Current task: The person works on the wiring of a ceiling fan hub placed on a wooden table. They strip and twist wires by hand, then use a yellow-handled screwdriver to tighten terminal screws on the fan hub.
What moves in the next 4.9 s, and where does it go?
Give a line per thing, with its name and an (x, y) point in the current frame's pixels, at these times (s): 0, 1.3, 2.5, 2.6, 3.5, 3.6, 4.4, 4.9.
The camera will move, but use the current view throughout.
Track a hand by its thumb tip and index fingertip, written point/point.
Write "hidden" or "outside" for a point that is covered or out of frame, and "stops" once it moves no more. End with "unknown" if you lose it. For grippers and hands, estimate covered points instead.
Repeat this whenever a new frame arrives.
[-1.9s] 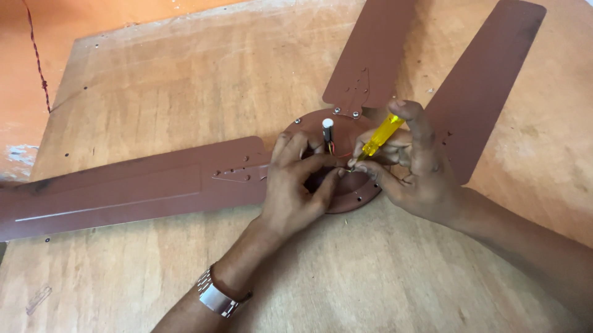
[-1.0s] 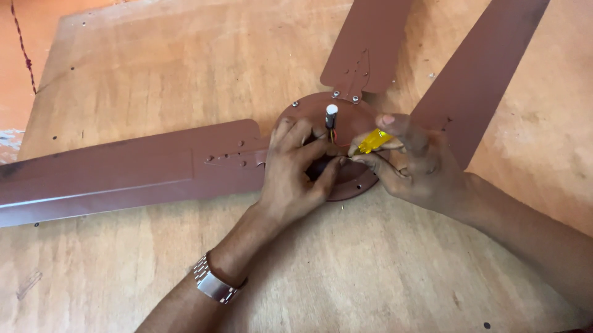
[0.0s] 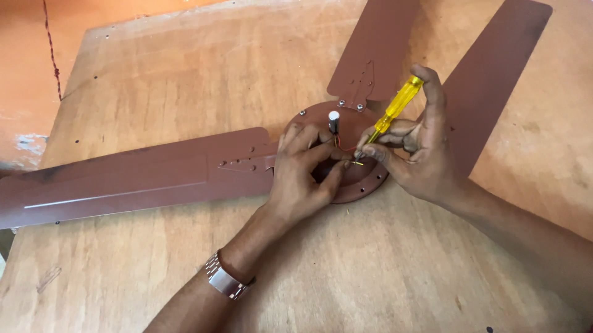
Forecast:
yellow-handled screwdriver: (389, 115) (382, 127) (386, 106) (389, 109) (408, 93) (405, 96) (406, 98) (400, 105)
left hand: (342, 166)/(342, 160) (341, 167)/(340, 159) (339, 165)/(339, 157) (340, 166)/(338, 158) (333, 153)/(334, 136) (329, 150)/(333, 136) (341, 161)/(327, 164) (337, 160)/(343, 148)
right hand: (368, 147)/(414, 71) (367, 156)/(402, 89) (374, 142)/(408, 58) (376, 141)/(413, 59) (388, 126)/(445, 44) (386, 128)/(443, 46) (387, 130)/(443, 49) (383, 134)/(435, 57)

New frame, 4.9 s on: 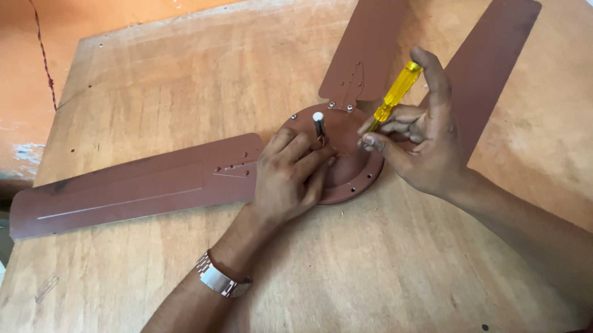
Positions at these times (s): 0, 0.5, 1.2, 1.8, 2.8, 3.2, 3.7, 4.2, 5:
yellow-handled screwdriver: (388, 104) (381, 108) (378, 111) (374, 112) (361, 120) (358, 134) (370, 114) (376, 100) (373, 102)
left hand: (328, 159)/(333, 147) (343, 177)/(342, 149) (342, 178)/(342, 153) (345, 179)/(341, 152) (354, 195)/(338, 162) (356, 213)/(338, 160) (357, 208)/(337, 157) (353, 204)/(341, 152) (355, 206)/(341, 154)
right hand: (374, 133)/(421, 54) (363, 136)/(412, 60) (361, 140)/(406, 65) (360, 142)/(398, 70) (353, 149)/(374, 78) (356, 154)/(362, 103) (359, 144)/(382, 69) (365, 133)/(401, 53) (361, 135)/(400, 54)

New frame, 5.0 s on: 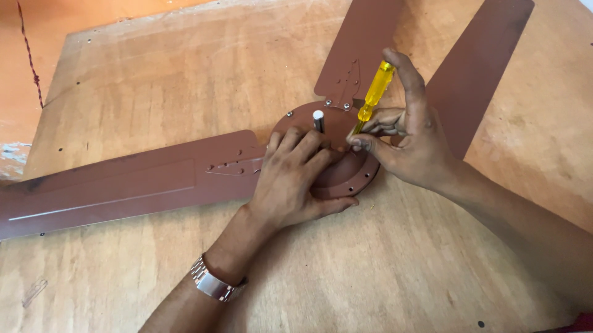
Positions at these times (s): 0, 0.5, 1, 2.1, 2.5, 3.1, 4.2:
yellow-handled screwdriver: (370, 102) (366, 103) (375, 95) (373, 97) (369, 104) (364, 114) (380, 95)
right hand: (357, 135)/(397, 53) (354, 140)/(387, 53) (359, 133)/(402, 47) (358, 132)/(399, 49) (357, 133)/(392, 52) (352, 140)/(375, 70) (365, 129)/(408, 49)

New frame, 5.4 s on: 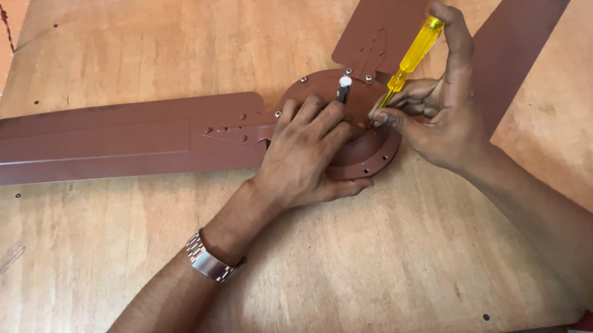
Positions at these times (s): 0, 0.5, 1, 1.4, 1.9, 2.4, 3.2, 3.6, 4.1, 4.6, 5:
yellow-handled screwdriver: (404, 70) (410, 67) (407, 69) (402, 92) (384, 97) (393, 123) (412, 72) (408, 73) (406, 69) (408, 86) (406, 87)
left hand: (368, 187)/(353, 131) (369, 185)/(351, 129) (367, 186)/(352, 129) (367, 186)/(354, 123) (363, 185)/(355, 125) (365, 185)/(357, 122) (367, 186)/(355, 124) (366, 186)/(353, 125) (368, 187)/(353, 120) (338, 160)/(340, 131) (342, 165)/(337, 130)
right hand: (383, 109)/(442, 16) (387, 104)/(452, 10) (385, 106)/(448, 17) (378, 118)/(434, 46) (376, 121)/(399, 55) (384, 131)/(425, 105) (381, 107)/(464, 14) (381, 109)/(460, 23) (381, 109)/(454, 21) (380, 120)/(460, 28) (379, 125)/(452, 30)

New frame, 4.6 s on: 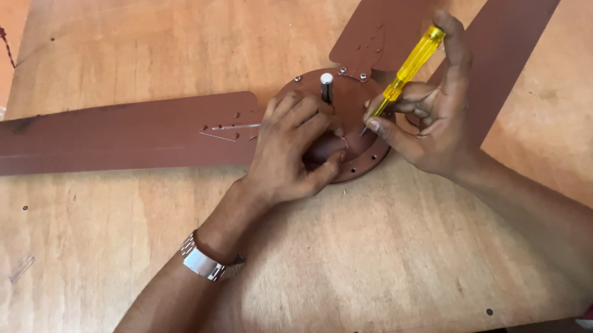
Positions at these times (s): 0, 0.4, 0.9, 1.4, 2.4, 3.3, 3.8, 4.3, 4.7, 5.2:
yellow-handled screwdriver: (400, 81) (398, 83) (398, 82) (398, 82) (396, 82) (396, 115) (397, 107) (381, 133) (384, 146) (393, 139)
left hand: (334, 159)/(334, 130) (338, 164)/(332, 129) (335, 151)/(332, 133) (321, 128)/(328, 121) (322, 140)/(326, 129) (337, 144)/(337, 133) (350, 150)/(349, 144) (340, 138)/(349, 114) (339, 142)/(342, 126) (337, 144)/(343, 126)
right hand: (375, 117)/(448, 21) (373, 122)/(441, 22) (373, 120)/(444, 25) (372, 120)/(443, 23) (371, 121)/(442, 29) (361, 130)/(362, 83) (358, 132)/(358, 109) (358, 133)/(362, 119) (355, 147)/(358, 128) (357, 143)/(361, 128)

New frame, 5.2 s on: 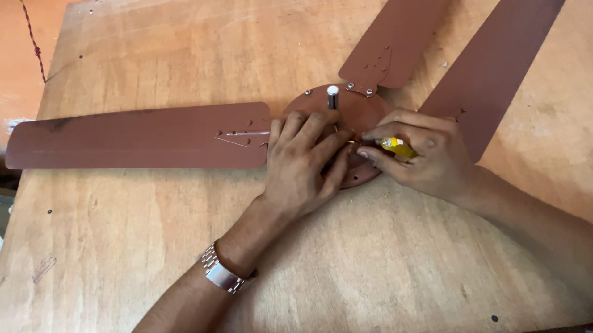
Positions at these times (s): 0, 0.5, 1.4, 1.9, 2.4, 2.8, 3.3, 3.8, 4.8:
yellow-handled screwdriver: (398, 147) (382, 147) (400, 131) (385, 166) (393, 163) (458, 90) (428, 96) (412, 86) (407, 83)
left hand: (344, 152)/(349, 134) (343, 150)/(345, 137) (344, 143)/(343, 132) (347, 153)/(352, 131) (358, 167)/(354, 143) (355, 168)/(351, 147) (371, 195)/(353, 145) (366, 188)/(349, 144) (368, 190)/(349, 142)
right hand: (363, 151)/(367, 136) (363, 153)/(371, 135) (365, 143)/(364, 137) (380, 142)/(372, 134) (402, 156)/(376, 141) (420, 90)/(420, 110) (403, 112)/(400, 95) (395, 110)/(431, 33) (389, 108)/(434, 32)

